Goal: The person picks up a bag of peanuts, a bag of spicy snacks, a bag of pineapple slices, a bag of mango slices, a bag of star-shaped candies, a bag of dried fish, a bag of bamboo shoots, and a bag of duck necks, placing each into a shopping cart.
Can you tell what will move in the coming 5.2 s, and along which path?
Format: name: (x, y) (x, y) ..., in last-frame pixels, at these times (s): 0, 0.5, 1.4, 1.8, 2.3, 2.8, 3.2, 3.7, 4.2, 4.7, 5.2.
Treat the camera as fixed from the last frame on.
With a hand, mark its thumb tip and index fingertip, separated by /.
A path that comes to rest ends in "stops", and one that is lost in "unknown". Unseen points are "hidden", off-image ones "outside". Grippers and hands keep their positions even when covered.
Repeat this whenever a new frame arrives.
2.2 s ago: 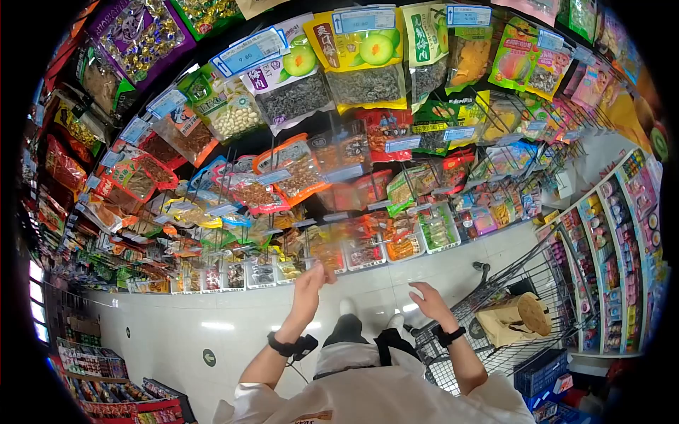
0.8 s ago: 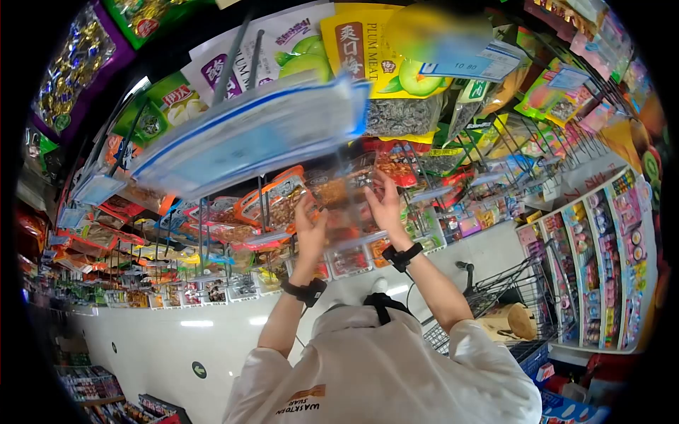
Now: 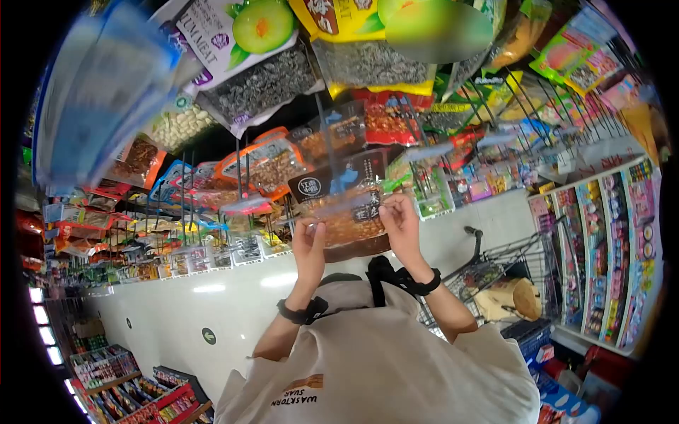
dark brown bag of peanuts: (345, 210) (342, 274) (445, 337) (448, 335) (449, 327) (446, 317) (440, 321) hidden hidden hidden hidden
red bag of spicy snacks: (392, 119) (392, 119) (392, 119) (392, 119) (392, 119) (392, 119) (392, 119) (392, 119) (390, 122) (395, 129) (403, 149)
left hand: (323, 226)/(320, 223) (327, 290)/(326, 270) (439, 341)/(440, 335) (441, 340)/(441, 332) (446, 336)/(445, 328) (433, 337)/(432, 331) (404, 306)/(407, 304) (375, 212)/(372, 192) (388, 158)/(370, 132) (379, 140)/(361, 123) (389, 157)/(380, 153)
right hand: (381, 210)/(386, 203) (379, 288)/(386, 277) (451, 351)/(448, 347) (451, 344)/(453, 345) (449, 331)/(460, 331) (442, 337)/(442, 331) (445, 324)/(451, 316) (419, 230)/(425, 216) (416, 128)/(432, 116) (425, 118)/(429, 111) (437, 141)/(439, 134)

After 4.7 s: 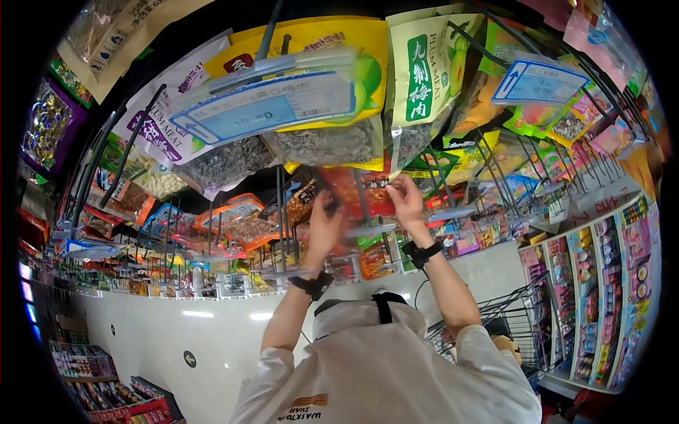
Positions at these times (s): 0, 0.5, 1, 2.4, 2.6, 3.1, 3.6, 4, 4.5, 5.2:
red bag of spicy snacks: (363, 194) (366, 216) (370, 241) (345, 377) (361, 397) outside outside (439, 422) (427, 396) (434, 385)
left hand: (341, 208)/(326, 190) (345, 226)/(337, 222) (353, 244)/(351, 227) (335, 376)/(349, 366) (355, 394)/(368, 387) outside/(421, 423) outside (438, 420)/(441, 414) (427, 394)/(426, 385) (404, 398)/(405, 393)
right hand: (387, 187)/(392, 180) (393, 212)/(398, 205) (391, 241)/(393, 229) (355, 391)/(357, 380) (371, 410)/(373, 400) outside outside outside/(445, 422) (432, 399)/(429, 399) (407, 399)/(409, 397)

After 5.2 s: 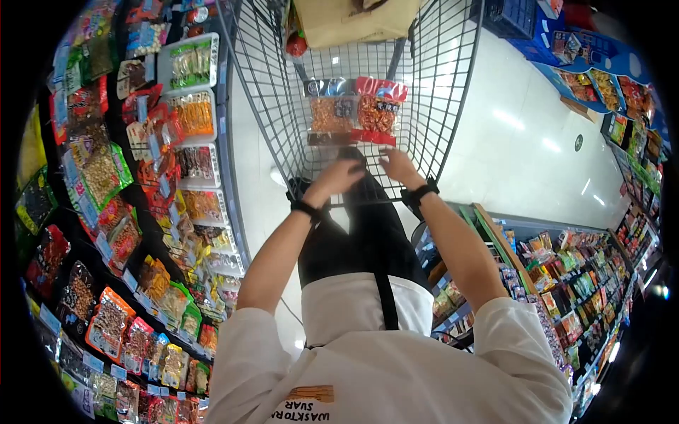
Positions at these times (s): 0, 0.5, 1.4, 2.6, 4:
wire shopping cart: (355, 79) (359, 25) outside outside outside
left hand: (362, 174)/(360, 163) (331, 206)/(337, 201) (254, 164)/(248, 138) (226, 27)/(231, 27) unknown
right hand: (379, 159)/(381, 151) (377, 204)/(383, 183) (350, 130)/(367, 120) (325, 33)/(352, 28) unknown

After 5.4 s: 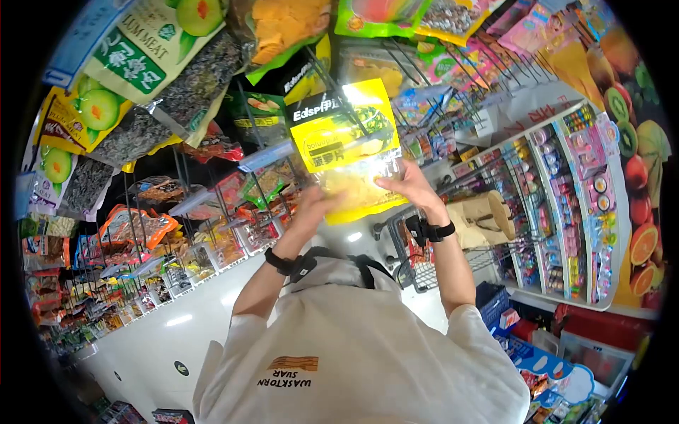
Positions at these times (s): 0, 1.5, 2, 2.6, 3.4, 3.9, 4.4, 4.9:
yellow bag of pineapple slices: (346, 152) (416, 279) (434, 295) (425, 269) (422, 238) stops
wire shopping cart: (462, 233) (462, 233) (462, 233) (462, 233) (467, 228) (476, 233) (480, 233) (475, 232)
left hand: (344, 196)/(347, 183) (412, 327)/(416, 320) (440, 327)/(440, 322) (439, 281)/(443, 261) (411, 261)/(415, 252) (429, 277)/(428, 268) (420, 275)/(421, 265) (412, 273)/(417, 260)
right hand: (378, 183)/(375, 168) (441, 328)/(442, 315) (455, 340)/(456, 330) (436, 287)/(450, 281) (420, 275)/(419, 276) (432, 290)/(431, 289) (437, 298)/(436, 295) (430, 305)/(436, 298)

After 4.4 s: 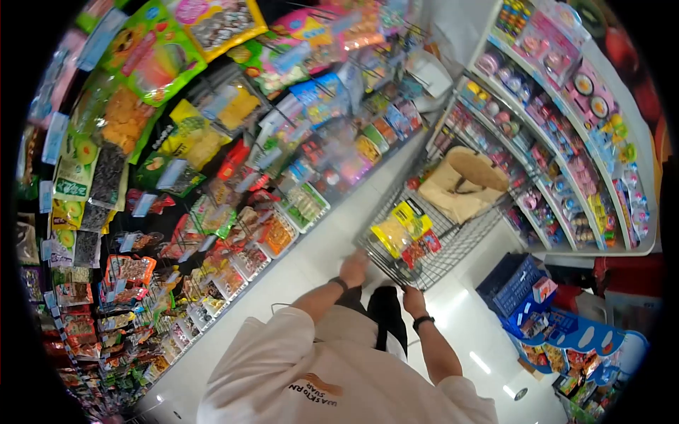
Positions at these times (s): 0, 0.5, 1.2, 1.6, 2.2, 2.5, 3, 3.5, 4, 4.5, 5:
clear bag of mango slices: (233, 104) (233, 104) (233, 104) (233, 104) (233, 104) (233, 104) (237, 110) (247, 141) (290, 159) (396, 206) (416, 226)
left hand: (363, 270)/(366, 259) (354, 270)/(362, 254) (344, 259)/(344, 256) (316, 231)/(316, 227) (242, 162)/(240, 156) (220, 136)/(209, 134) (216, 127)/(217, 127) (219, 156)/(223, 159) (255, 174)/(257, 172) (200, 131)/(218, 163) (289, 152)/(263, 152)
right hand: (403, 292)/(403, 288) (402, 300)/(412, 291) (407, 289)/(413, 291) (406, 288)/(410, 288) (350, 190)/(351, 186) (274, 122)/(276, 112) (257, 102)/(259, 96) (275, 125)/(276, 125) (319, 145)/(321, 145) (428, 214)/(429, 214) (446, 237)/(446, 238)

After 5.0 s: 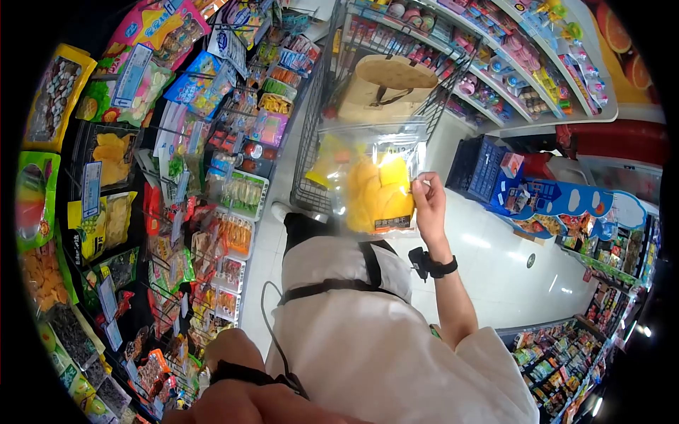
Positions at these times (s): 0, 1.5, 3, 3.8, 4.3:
clear bag of mango slices: (377, 184) (396, 193) (361, 177) (377, 184) (377, 190)
right hand: (417, 183)/(417, 183) (433, 195)/(432, 196) (401, 185)/(400, 187) (412, 195)/(413, 196) (403, 194)/(403, 197)

